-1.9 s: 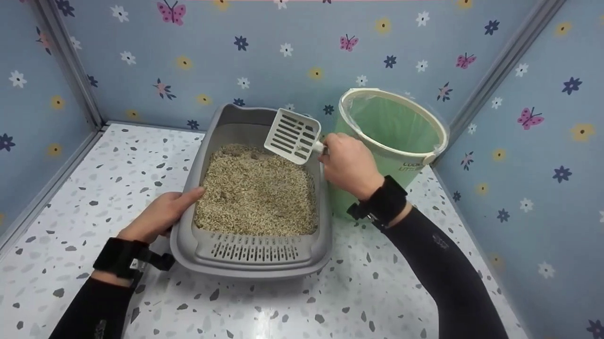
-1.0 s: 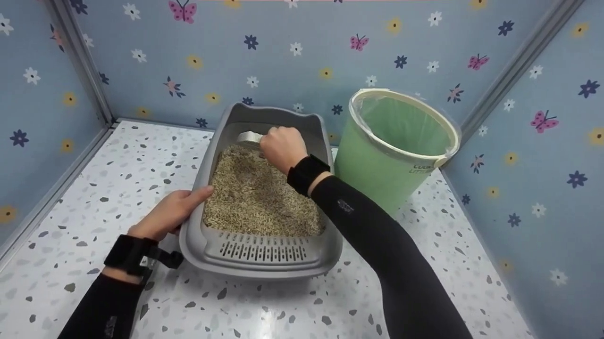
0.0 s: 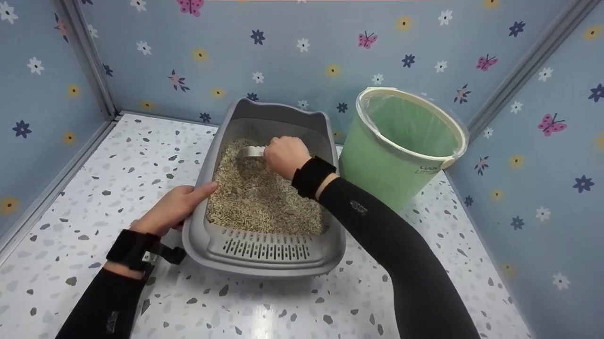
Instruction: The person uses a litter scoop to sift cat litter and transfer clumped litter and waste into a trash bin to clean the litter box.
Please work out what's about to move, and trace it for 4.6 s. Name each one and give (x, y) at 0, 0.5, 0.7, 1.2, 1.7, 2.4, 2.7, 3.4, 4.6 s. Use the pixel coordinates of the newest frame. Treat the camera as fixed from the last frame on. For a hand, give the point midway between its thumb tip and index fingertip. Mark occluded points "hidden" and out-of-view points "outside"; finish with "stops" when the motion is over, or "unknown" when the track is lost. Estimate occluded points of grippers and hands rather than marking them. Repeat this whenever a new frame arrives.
beige slotted litter scoop: (252, 154) (265, 190) (271, 196) (269, 143) (267, 152) (283, 198) (288, 204) (247, 188) (293, 184)
right hand: (269, 155) (286, 189) (297, 190) (285, 148) (281, 156) (314, 206) (319, 211) (273, 189) (319, 184)

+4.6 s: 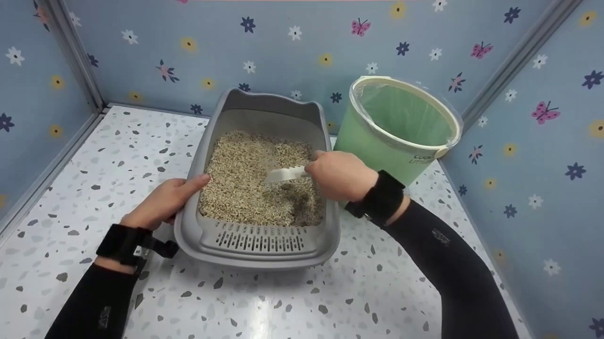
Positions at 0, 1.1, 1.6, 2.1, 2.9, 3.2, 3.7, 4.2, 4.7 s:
beige slotted litter scoop: (286, 175) (285, 191) (254, 165) (254, 178) (264, 180) stops
gray plastic litter box: (261, 182) (261, 182) (261, 182) (261, 182) (261, 182) (261, 182) (259, 182) (247, 181) (242, 180)
left hand: (197, 182) (197, 183) (197, 182) (197, 182) (190, 193) (191, 210) (187, 205) (157, 196) (147, 186)
right hand: (313, 176) (318, 196) (269, 163) (270, 195) (327, 175) (333, 186) (327, 184) (315, 191) (314, 185)

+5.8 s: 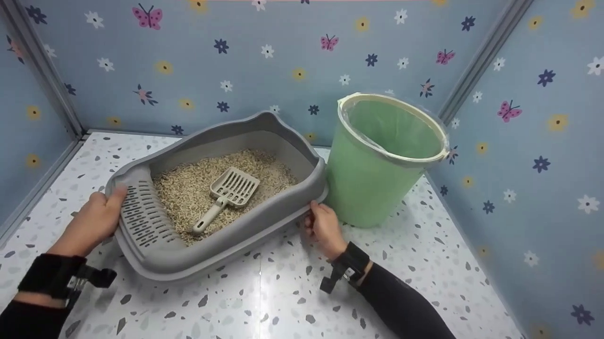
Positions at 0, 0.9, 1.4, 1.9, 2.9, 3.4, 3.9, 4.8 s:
right hand: (306, 201) (318, 212) (321, 198) (320, 215) (316, 201) (310, 222) (316, 207) (319, 213)

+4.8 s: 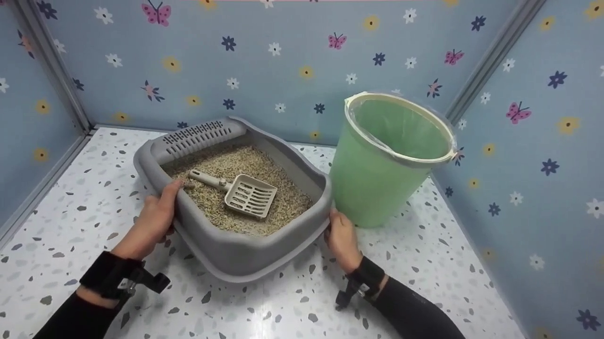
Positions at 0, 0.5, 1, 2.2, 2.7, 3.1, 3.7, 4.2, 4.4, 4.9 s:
gray plastic litter box: (236, 195) (239, 196) (242, 193) (245, 194) (247, 197) stops
left hand: (172, 188) (174, 189) (179, 178) (176, 179) (182, 180) (183, 181) (184, 178) (183, 174) (182, 173) (186, 175)
right hand: (324, 212) (325, 207) (321, 220) (308, 195) (314, 204) (319, 207) (319, 184) (250, 170) (240, 178) (243, 187)

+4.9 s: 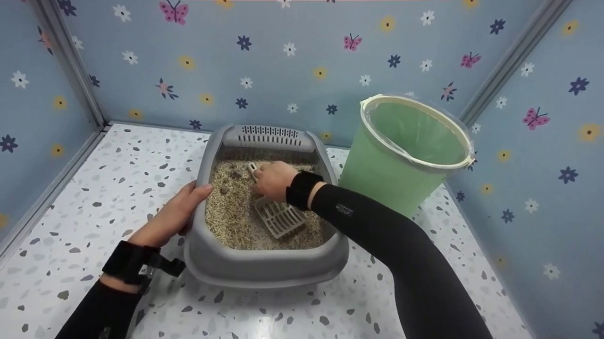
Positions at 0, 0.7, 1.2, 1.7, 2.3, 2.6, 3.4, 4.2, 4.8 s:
beige slotted litter scoop: (277, 212) (288, 215) (282, 198) (271, 149) (239, 154) (231, 161) (254, 188) (248, 171) (265, 190)
right hand: (259, 191) (279, 180) (285, 170) (286, 139) (260, 151) (251, 157) (277, 183) (268, 170) (291, 184)

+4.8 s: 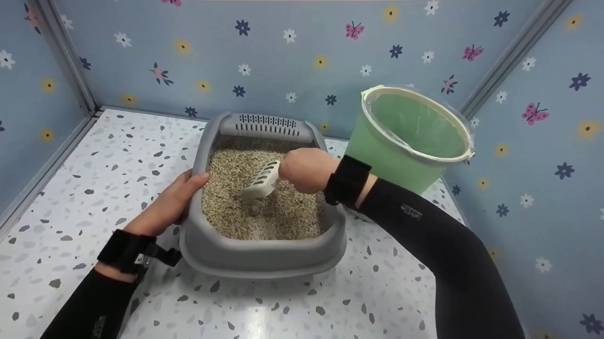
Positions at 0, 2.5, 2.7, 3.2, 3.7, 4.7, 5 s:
beige slotted litter scoop: (263, 180) (286, 171) (289, 151) (293, 167) (294, 179) (283, 188) (288, 193)
right hand: (289, 174) (303, 157) (304, 151) (301, 152) (307, 160) (294, 168) (305, 174)

